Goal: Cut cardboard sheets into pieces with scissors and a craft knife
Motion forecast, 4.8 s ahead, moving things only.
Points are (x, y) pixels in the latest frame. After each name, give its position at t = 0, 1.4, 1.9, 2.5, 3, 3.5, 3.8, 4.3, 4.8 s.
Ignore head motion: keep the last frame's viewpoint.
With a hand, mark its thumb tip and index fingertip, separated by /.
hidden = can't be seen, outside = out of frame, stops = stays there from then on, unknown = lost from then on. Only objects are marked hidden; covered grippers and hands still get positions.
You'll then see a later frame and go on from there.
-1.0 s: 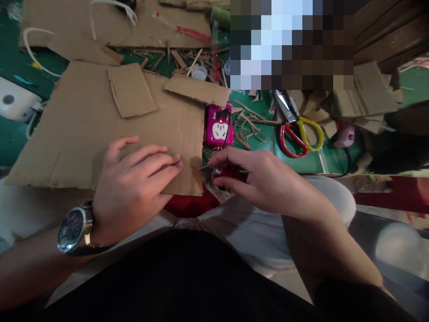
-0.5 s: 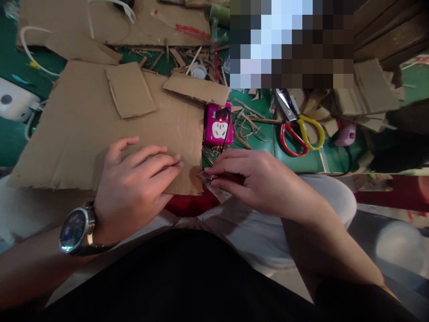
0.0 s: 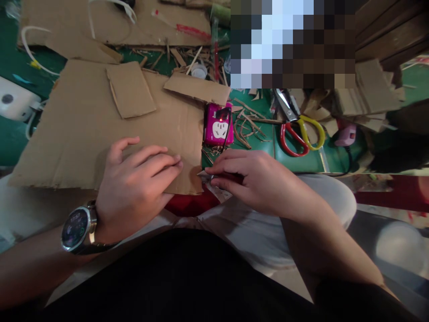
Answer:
red craft knife: (225, 178) (225, 175) (228, 175) (224, 170) (224, 174) (221, 186) (232, 173) (225, 169) (226, 180)
right hand: (212, 177)/(204, 178) (210, 181)/(204, 181) (217, 178)/(210, 178) (212, 176)/(203, 173) (211, 177)/(203, 179) (207, 191)/(202, 192) (219, 183)/(210, 169) (218, 168)/(202, 163) (219, 175)/(203, 177)

